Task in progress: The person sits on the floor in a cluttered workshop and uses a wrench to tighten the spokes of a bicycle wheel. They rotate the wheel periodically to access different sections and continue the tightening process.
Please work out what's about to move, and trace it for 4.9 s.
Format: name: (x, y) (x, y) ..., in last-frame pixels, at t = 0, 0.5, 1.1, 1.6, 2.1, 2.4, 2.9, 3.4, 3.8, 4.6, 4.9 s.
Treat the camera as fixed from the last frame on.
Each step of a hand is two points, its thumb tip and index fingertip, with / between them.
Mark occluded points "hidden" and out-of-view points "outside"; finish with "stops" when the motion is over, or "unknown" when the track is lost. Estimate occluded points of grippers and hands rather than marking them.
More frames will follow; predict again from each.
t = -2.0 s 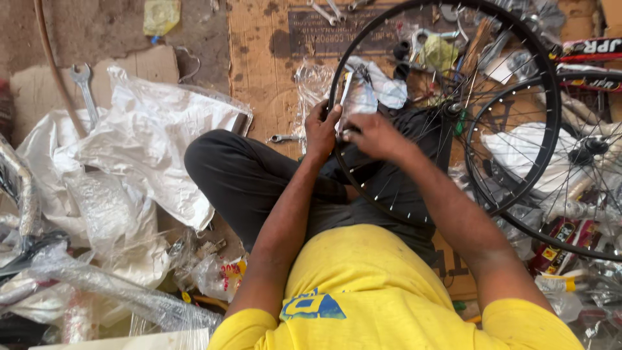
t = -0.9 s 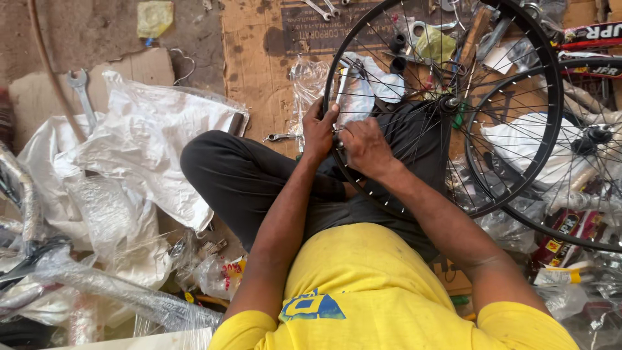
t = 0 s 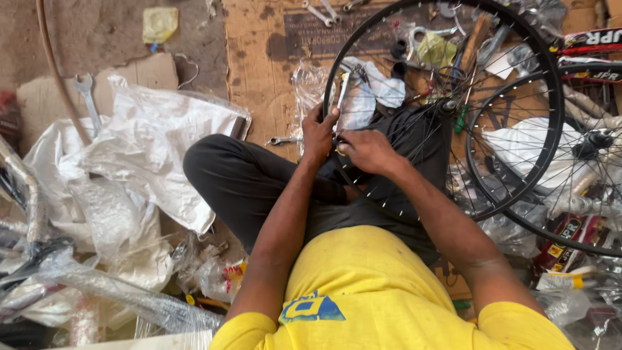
small metal spoke wrench: (341, 146) (339, 145) (338, 144) (351, 136) (341, 143) (342, 143) (340, 144) (352, 150) (346, 133) stops
right hand: (341, 147)/(341, 136) (344, 150)/(343, 140) (342, 146)/(342, 138) (356, 142)/(352, 136) (350, 152)/(344, 142) (347, 145)/(345, 137) (341, 151)/(341, 137) (350, 152)/(353, 143) (347, 135)/(347, 129) (406, 114)/(404, 78) (349, 146)/(345, 127)

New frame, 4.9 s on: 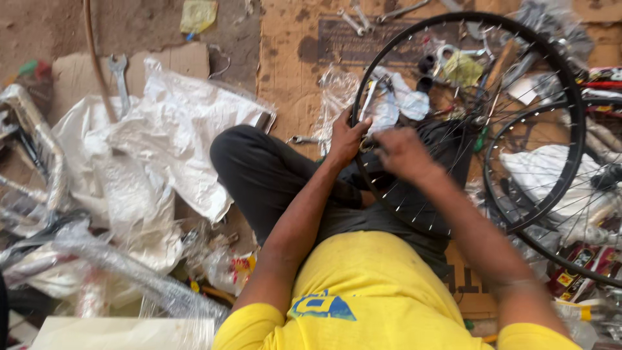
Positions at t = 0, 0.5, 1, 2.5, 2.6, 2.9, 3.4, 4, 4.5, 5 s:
small metal spoke wrench: (369, 145) (363, 144) (357, 143) (359, 146) (354, 144) (353, 146) (352, 146) (357, 156) (353, 143) (359, 138)
left hand: (371, 120)/(364, 108) (365, 118)/(364, 111) (362, 116)/(360, 106) (362, 119)/(362, 113) (359, 116)/(360, 117) stops
right hand: (373, 153)/(372, 134) (368, 146)/(367, 140) (367, 152)/(369, 146) (376, 143)/(371, 140) (365, 142)/(363, 138) (364, 151)/(362, 140) (365, 143)/(362, 135) (361, 160)/(366, 149) (358, 136)/(364, 132) (362, 143)/(362, 137)

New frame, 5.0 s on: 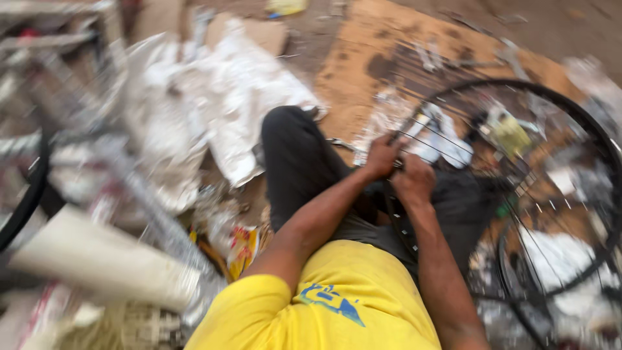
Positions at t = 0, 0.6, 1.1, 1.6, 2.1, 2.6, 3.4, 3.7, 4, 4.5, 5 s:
black spoked bicycle wheel: (510, 194) (496, 187) (498, 189) stops
small metal spoke wrench: (398, 163) (408, 168) (399, 166) (399, 170) (399, 169) (395, 174) (400, 168) (399, 168) (396, 166) (396, 168) (409, 173)
left hand: (406, 140)/(402, 138) (403, 140)/(399, 139) (406, 143)/(401, 143) (404, 144)/(401, 141) (406, 146)/(401, 145) (398, 142)/(395, 145) (404, 145)/(404, 143) (404, 145)/(402, 146) (403, 143)/(404, 142) (404, 145)/(405, 142) (389, 129)/(392, 143)
right hand: (401, 167)/(403, 162) (408, 170)/(407, 162) (395, 176)/(402, 163) (396, 180)/(400, 171) (399, 169)/(402, 163) (397, 179)/(397, 170) (400, 173)/(404, 162) (397, 181)/(401, 172) (404, 164)/(406, 159) (401, 172)/(404, 163) (404, 179)/(412, 172)

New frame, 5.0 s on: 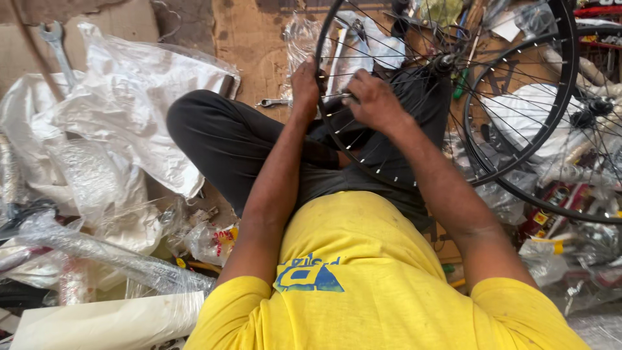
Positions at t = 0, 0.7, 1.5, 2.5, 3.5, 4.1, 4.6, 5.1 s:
small metal spoke wrench: (346, 95) (328, 91) (327, 88) (340, 71) (331, 85) (331, 85) (339, 80) (335, 80)
left hand: (308, 55)/(318, 69) (317, 62)/(325, 68) (314, 62)/(323, 76) (318, 63)/(323, 68) (318, 62)/(324, 66) (319, 60)/(326, 64) (327, 60)/(332, 62) (328, 62)/(332, 64)
right hand: (344, 104)/(349, 92) (330, 84)/(331, 75) (336, 95)/(337, 90) (349, 81)/(345, 77) (332, 91)/(330, 73) (336, 91)/(338, 94) (342, 84)/(342, 74) (336, 88)/(338, 72)

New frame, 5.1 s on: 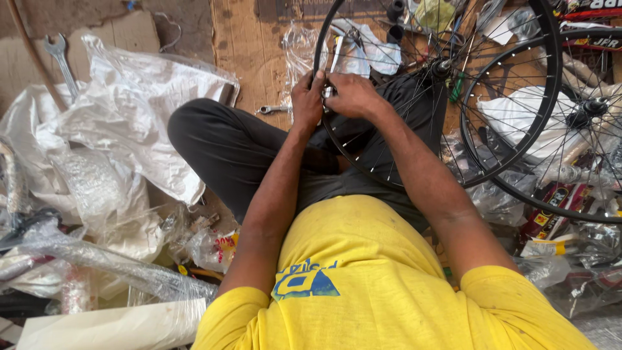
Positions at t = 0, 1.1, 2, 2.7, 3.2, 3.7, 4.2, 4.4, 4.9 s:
small metal spoke wrench: (328, 91) (406, 71) (446, 75) (443, 70) (453, 71) (357, 91) (317, 108) (320, 109) (315, 100)
left hand: (321, 74)/(325, 76) (365, 111)/(351, 79) (361, 113)/(352, 88) (361, 98)/(346, 76) (355, 97)/(340, 67) (298, 71)/(312, 84) (309, 77)/(314, 90) (310, 78)/(314, 93) (306, 76)/(312, 95)
right hand: (330, 99)/(331, 83) (396, 66)/(406, 69) (437, 70)/(447, 77) (433, 70)/(442, 78) (445, 68)/(452, 74) (359, 90)/(363, 89) (328, 107)/(322, 98) (333, 109)/(320, 97) (328, 101)/(327, 92)

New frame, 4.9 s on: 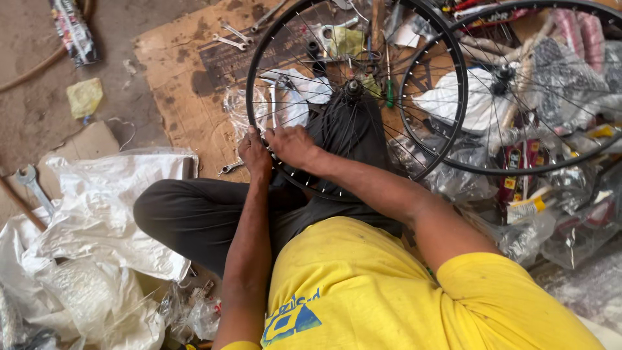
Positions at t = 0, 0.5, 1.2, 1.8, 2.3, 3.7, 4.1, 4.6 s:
small metal spoke wrench: (267, 144) (274, 149) (273, 152) (277, 154) (276, 155) (279, 156) (273, 148) (280, 151)
left hand: (250, 127)/(263, 141) (257, 128)/(262, 137) (257, 128)/(264, 133) (259, 128)/(264, 133) (260, 128)/(263, 130) (258, 129)/(265, 134) (259, 129)/(266, 132) (267, 128)/(269, 126)
right hand: (279, 141)/(275, 134) (279, 151)/(278, 144) (285, 148)/(276, 141) (283, 158)/(282, 154) (288, 150)/(281, 152) (283, 157)/(282, 152) (286, 148)/(277, 143) (288, 151)/(282, 147)

